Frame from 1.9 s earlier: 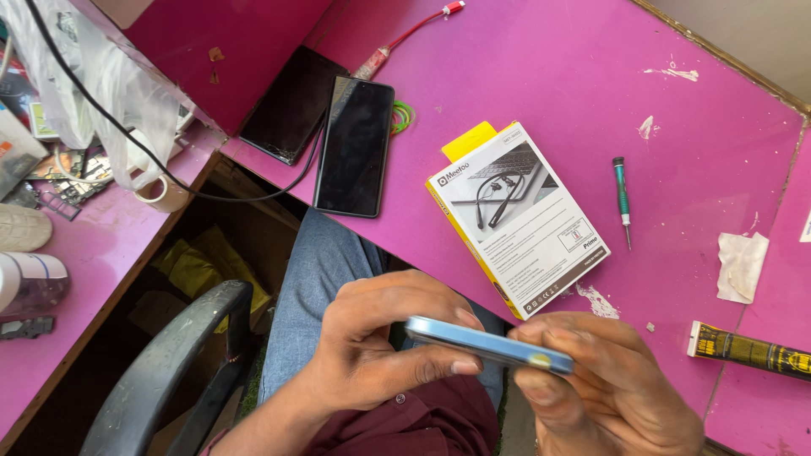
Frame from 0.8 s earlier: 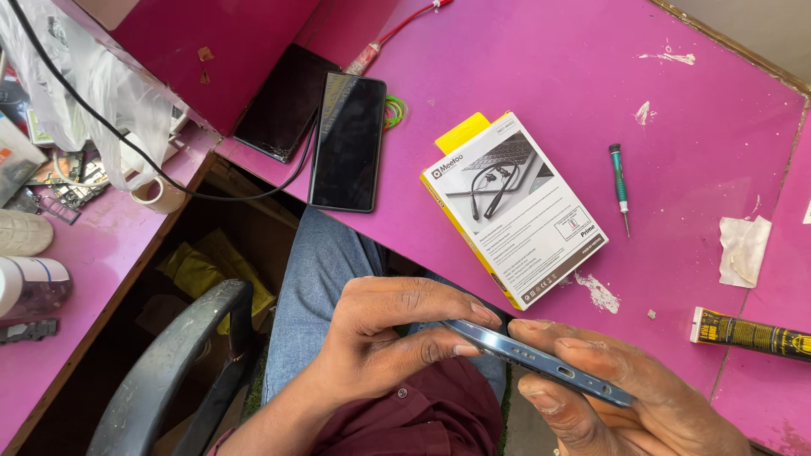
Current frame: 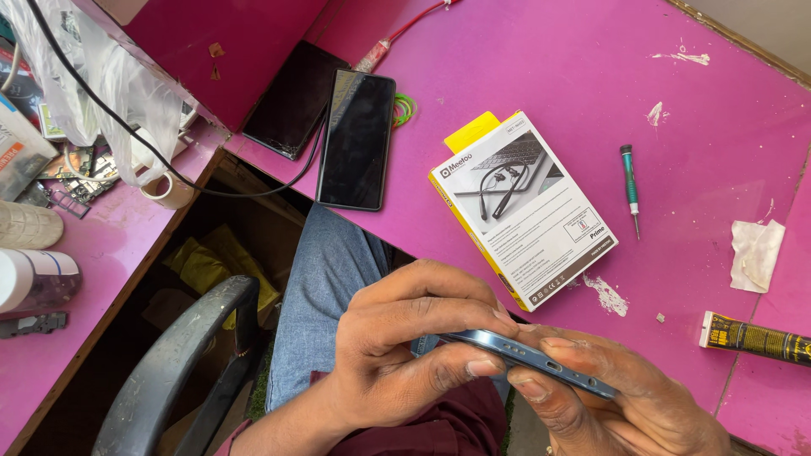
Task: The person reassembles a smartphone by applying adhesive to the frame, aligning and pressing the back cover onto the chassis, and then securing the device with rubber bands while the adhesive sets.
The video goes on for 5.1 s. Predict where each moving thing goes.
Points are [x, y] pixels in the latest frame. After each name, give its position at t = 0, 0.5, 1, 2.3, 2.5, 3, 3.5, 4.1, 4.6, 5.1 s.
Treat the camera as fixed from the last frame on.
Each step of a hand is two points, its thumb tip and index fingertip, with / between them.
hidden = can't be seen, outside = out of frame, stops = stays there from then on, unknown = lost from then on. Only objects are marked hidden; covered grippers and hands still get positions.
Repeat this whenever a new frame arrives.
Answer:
blue smartphone with printed screen film: [522, 361] [488, 334] [411, 288] [464, 321] [479, 333] [391, 270] [463, 301] [475, 273] [457, 316] [443, 320]
green rubber band: hidden hidden hidden [586, 292] [623, 309] [445, 249] [502, 322] [532, 247] [493, 295] [482, 285]
left hand: [495, 370]/[501, 329] [476, 332]/[483, 292] [399, 266]/[407, 248] [462, 284]/[476, 272] [487, 294]/[500, 282] [375, 216]/[397, 218] [486, 312]/[477, 280] [456, 240]/[466, 230] [485, 292]/[471, 271] [463, 288]/[450, 254]
right hand: [546, 394]/[554, 352] [521, 355]/[531, 313] [453, 151]/[455, 129] [667, 287]/[683, 278] [611, 346]/[631, 259] [765, 404]/[714, 315] [539, 363]/[504, 240] [684, 266]/[685, 223] [538, 294]/[530, 262] [515, 314]/[523, 278]

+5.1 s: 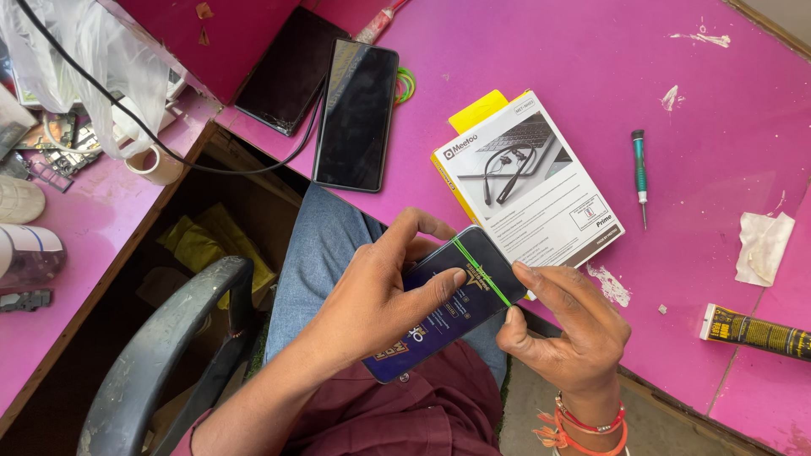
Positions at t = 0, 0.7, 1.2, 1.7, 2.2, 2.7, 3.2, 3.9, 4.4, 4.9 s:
blue smartphone with printed screen film: [441, 305] [442, 359] [483, 347] [494, 379] [500, 377] [497, 357] [462, 330] [459, 285] [475, 300] [445, 327]
green rubber band: [482, 271] [504, 360] [498, 354] [478, 380] [458, 357] [466, 345] [486, 310] [474, 259] [555, 283] [545, 267]
left hand: [463, 274]/[451, 239] [482, 356]/[487, 252] [459, 356]/[452, 301] [451, 387]/[432, 327] [458, 383]/[435, 328] [459, 370]/[442, 311] [447, 320]/[437, 268] [464, 302]/[446, 229] [465, 318]/[476, 259] [448, 315]/[450, 261]
right hand: [514, 302]/[525, 265] [531, 304]/[508, 272] [564, 372]/[597, 318] [483, 419]/[523, 347] [472, 385]/[494, 340] [485, 376]/[500, 329] [523, 348]/[557, 307] [490, 275]/[503, 270] [574, 274]/[576, 272] [560, 282]/[560, 259]

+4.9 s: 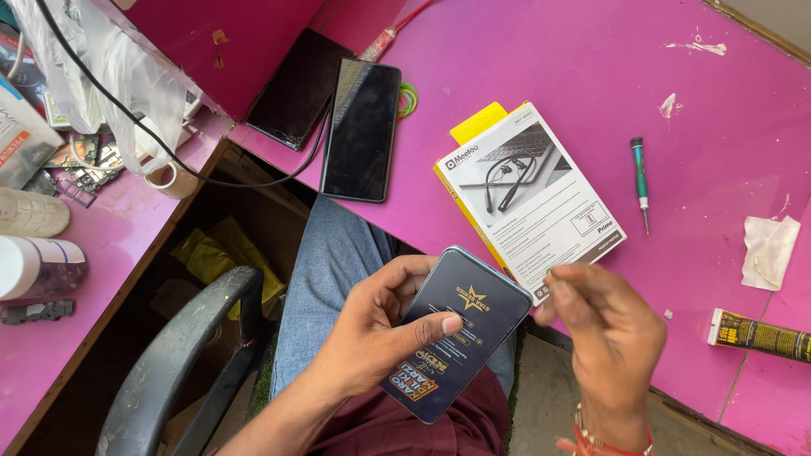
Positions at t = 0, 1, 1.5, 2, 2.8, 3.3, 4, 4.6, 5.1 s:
blue smartphone with printed screen film: [451, 334] [423, 300] [412, 227] [405, 220] [414, 250] [361, 284] [369, 243] [398, 258] [414, 270]
green rubber band: [550, 274] [466, 274] [435, 226] [424, 218] [432, 254] [381, 280] [348, 228] [381, 231] [402, 248]
red rubber band: hidden hidden hidden hidden hidden hidden [478, 82] [457, 204] [489, 193]
left hand: [454, 323]/[455, 269] [428, 305]/[424, 232] [376, 229]/[332, 166] [384, 226]/[325, 169] [402, 234]/[377, 186] [333, 237]/[336, 224] [391, 298]/[375, 217] [406, 265]/[349, 192] [425, 287]/[401, 238]
right hand: [565, 288]/[564, 266] [557, 317]/[537, 330] [684, 281]/[649, 257] [571, 330]/[528, 270] [522, 249]/[531, 219] [423, 121]/[423, 108] [487, 79]/[490, 73] [476, 205]/[450, 182] [498, 203]/[501, 174]

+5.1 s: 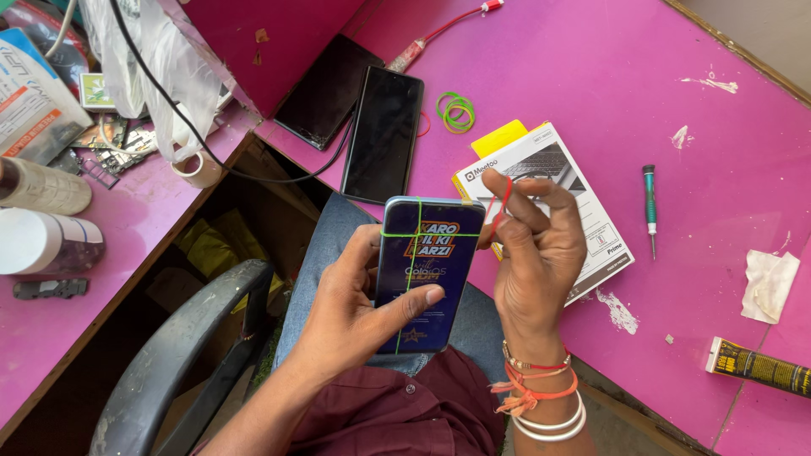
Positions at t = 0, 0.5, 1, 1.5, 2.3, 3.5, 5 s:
blue smartphone with printed screen film: [423, 276] [422, 303] [421, 302] [386, 237] [431, 338] [438, 266] [414, 333]
green rubber band: [413, 253] [413, 293] [407, 292] [344, 244] [453, 356] [461, 276] [445, 353]
red rubber band: [502, 206] [476, 252] [457, 252] [395, 227] [469, 319] [466, 251] [467, 323]
left hand: [433, 294]/[412, 243] [437, 326]/[426, 234] [435, 322]/[437, 222] [388, 243]/[329, 181] [433, 392]/[470, 277] [465, 310]/[457, 208] [425, 390]/[484, 289]
right hand: [511, 217]/[514, 189] [454, 274]/[476, 211] [487, 277]/[462, 261] [466, 287]/[481, 288] [565, 309]/[500, 293] [563, 334]/[552, 290] [488, 328]/[490, 318]

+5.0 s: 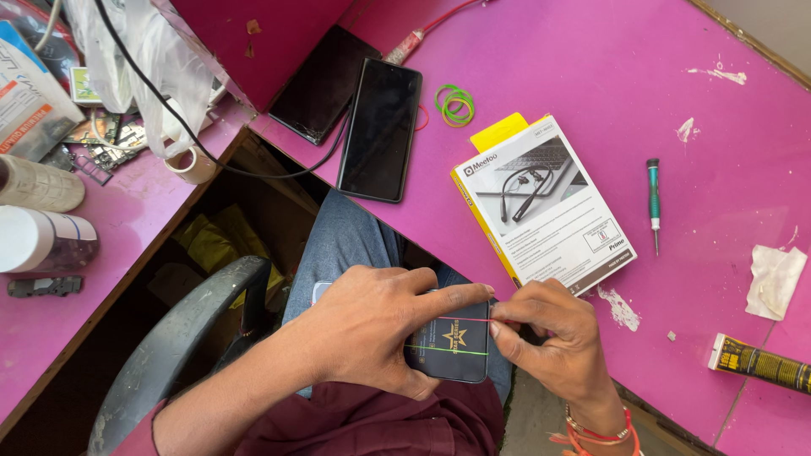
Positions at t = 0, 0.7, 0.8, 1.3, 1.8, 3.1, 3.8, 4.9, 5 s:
blue smartphone with printed screen film: [412, 329] [396, 330] [414, 336] [432, 304] [437, 281] [426, 291] [456, 284] [495, 328] [489, 325]
green rubber band: [444, 350] [430, 349] [448, 355] [470, 320] [461, 289] [460, 304] [468, 296] [531, 336] [522, 328]
red rubber band: [466, 319] [540, 307] [554, 305] [527, 294] [474, 262] [474, 276] [478, 258] [489, 331] [484, 330]
left hand: [423, 386]/[483, 285] [411, 392]/[476, 278] [428, 385]/[490, 278] [456, 352]/[505, 246] [463, 325]/[463, 216] [465, 331]/[454, 241] [472, 285]/[455, 228] [475, 347]/[478, 291] [481, 352]/[480, 292]
right hand: [488, 323]/[489, 314] [716, 295]/[644, 322] [709, 294]/[686, 327] [578, 283]/[558, 240] [562, 303]/[547, 272] [505, 294]/[495, 276] [469, 316]/[473, 272] [496, 347]/[517, 308] [491, 347]/[507, 308]

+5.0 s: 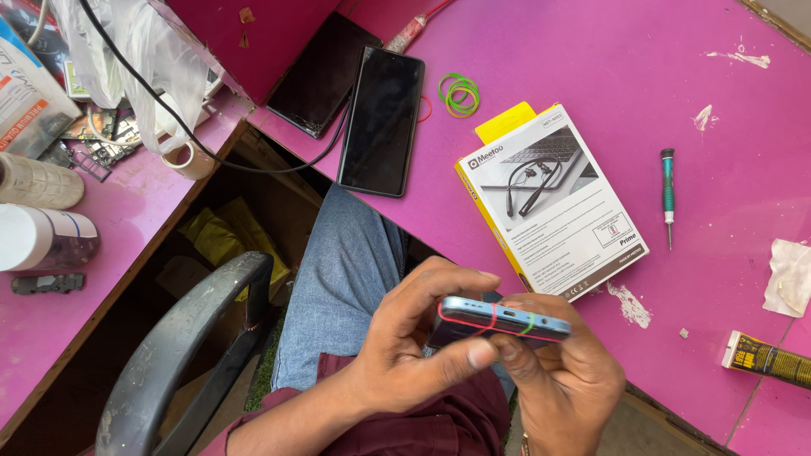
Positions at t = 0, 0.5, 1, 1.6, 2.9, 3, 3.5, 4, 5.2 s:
blue smartphone with printed screen film: [494, 322] [482, 333] [484, 333] [474, 273] [468, 277] [477, 283] [483, 296] [487, 373] [496, 366]
green rubber band: [528, 326] [506, 333] [495, 343] [494, 242] [463, 277] [467, 281] [494, 318] [529, 368] [546, 373]
red rubber band: [489, 327] [451, 332] [484, 313] [475, 272] [482, 278] [486, 281] [471, 300] [474, 375] [491, 362]
left hand: [485, 350]/[485, 289] [449, 336]/[439, 306] [432, 293]/[514, 274] [442, 302]/[484, 233] [469, 304]/[475, 233] [471, 311]/[483, 239] [447, 317]/[501, 269] [409, 389]/[493, 375] [455, 380]/[447, 338]
right hand: [497, 344]/[513, 304] [484, 345]/[488, 317] [505, 310]/[541, 262] [477, 302]/[494, 285] [502, 291]/[493, 288] [511, 285]/[498, 284] [496, 278]/[495, 271] [473, 423]/[479, 337] [497, 384]/[501, 348]

